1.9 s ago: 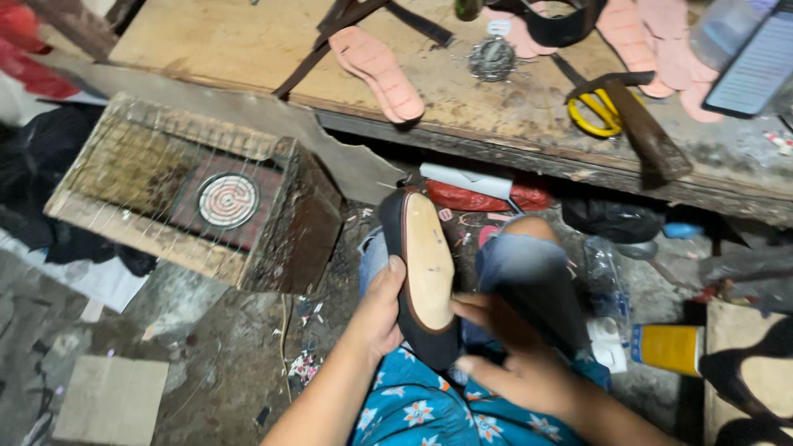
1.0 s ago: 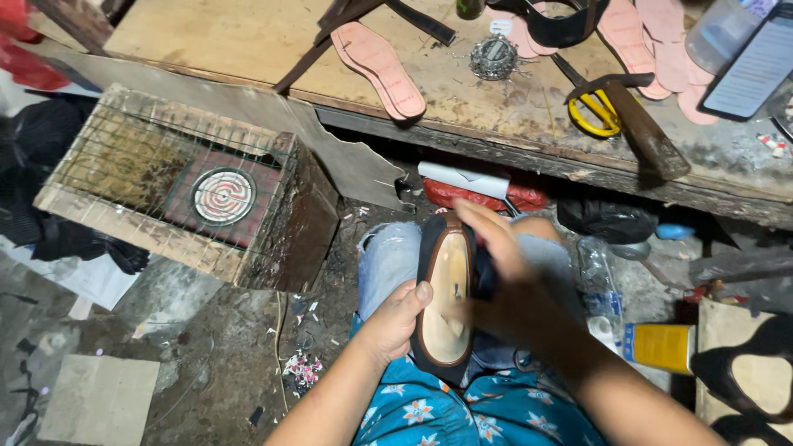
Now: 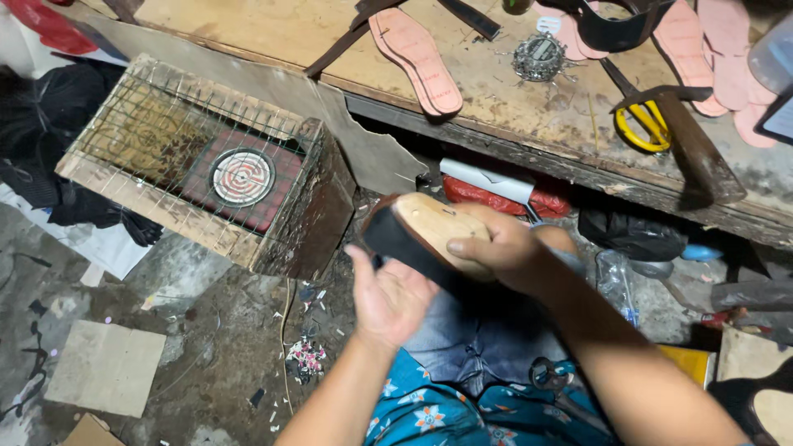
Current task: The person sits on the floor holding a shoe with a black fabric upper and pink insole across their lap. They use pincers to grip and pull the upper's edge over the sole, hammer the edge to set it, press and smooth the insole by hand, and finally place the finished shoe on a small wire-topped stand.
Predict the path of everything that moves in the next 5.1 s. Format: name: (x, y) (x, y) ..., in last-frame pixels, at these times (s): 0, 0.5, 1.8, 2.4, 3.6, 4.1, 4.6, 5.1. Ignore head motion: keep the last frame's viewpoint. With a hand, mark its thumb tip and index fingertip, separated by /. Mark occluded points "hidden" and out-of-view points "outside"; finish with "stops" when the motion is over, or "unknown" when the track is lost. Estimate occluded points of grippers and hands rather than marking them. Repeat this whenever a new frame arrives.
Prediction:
black shoe on wooden last: (434, 242) (447, 269) (443, 257) (445, 257) (459, 278) (435, 331) (464, 316) (444, 259)
wooden-handled hammer: (689, 139) (689, 139) (484, 258) (470, 267) (691, 135) stops
left hand: (347, 245)/(420, 221) (367, 249)/(398, 245) (371, 217)/(397, 231) (369, 224)/(393, 227) (456, 311)/(456, 240) (427, 332)/(430, 266) (452, 318)/(441, 240) (436, 284)/(406, 188)
right hand: (456, 248)/(439, 221) (618, 165)/(635, 129) (497, 307)/(508, 290) (483, 309)/(502, 306) (468, 306)/(469, 246) (472, 296)/(453, 272) (462, 355)/(486, 304) (461, 304)/(472, 264)

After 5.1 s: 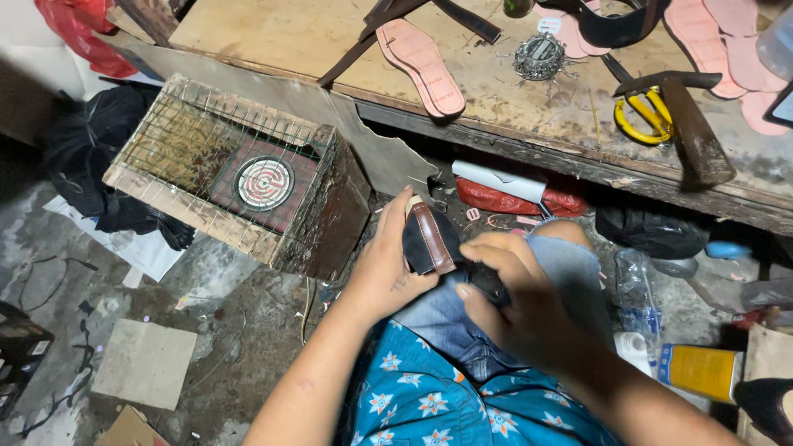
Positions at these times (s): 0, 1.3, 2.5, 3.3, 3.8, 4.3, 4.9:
black shoe on wooden last: (444, 250) (412, 296) (434, 322) (439, 314) (444, 310) (446, 313) (442, 304)
metal pincers: hidden (582, 378) (493, 376) (508, 360) (511, 330) (515, 327) (497, 296)
left hand: (439, 275)/(408, 185) (374, 225)/(400, 218) (436, 256)/(452, 260) (437, 255)/(457, 263) (445, 236)/(451, 251) (447, 245)/(453, 257) (432, 233)/(446, 247)
right hand: (459, 291)/(467, 252) (574, 404)/(577, 361) (483, 357)/(448, 365) (493, 338)/(485, 371) (491, 310)/(466, 313) (487, 336)/(489, 332) (484, 322)/(491, 318)

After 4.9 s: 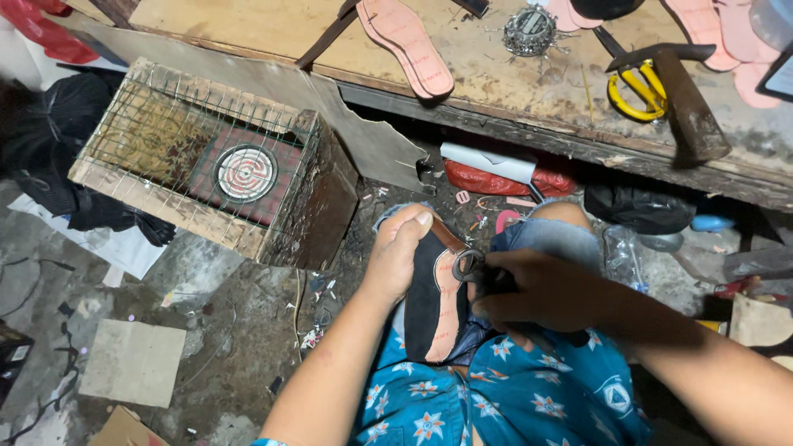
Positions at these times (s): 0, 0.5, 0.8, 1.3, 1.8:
black shoe on wooden last: (437, 292) (398, 290) (409, 281) (508, 314) (311, 232)
metal pincers: (493, 282) (554, 154) (574, 76) (566, 110) (564, 212)
left hand: (425, 220)/(439, 234) (346, 248)/(394, 244) (351, 280)/(400, 235) (465, 354)/(498, 297) (325, 253)/(329, 221)
right hand: (482, 310)/(488, 306) (526, 143)/(533, 142) (556, 100)/(573, 93) (553, 107)/(540, 100) (554, 222)/(562, 189)

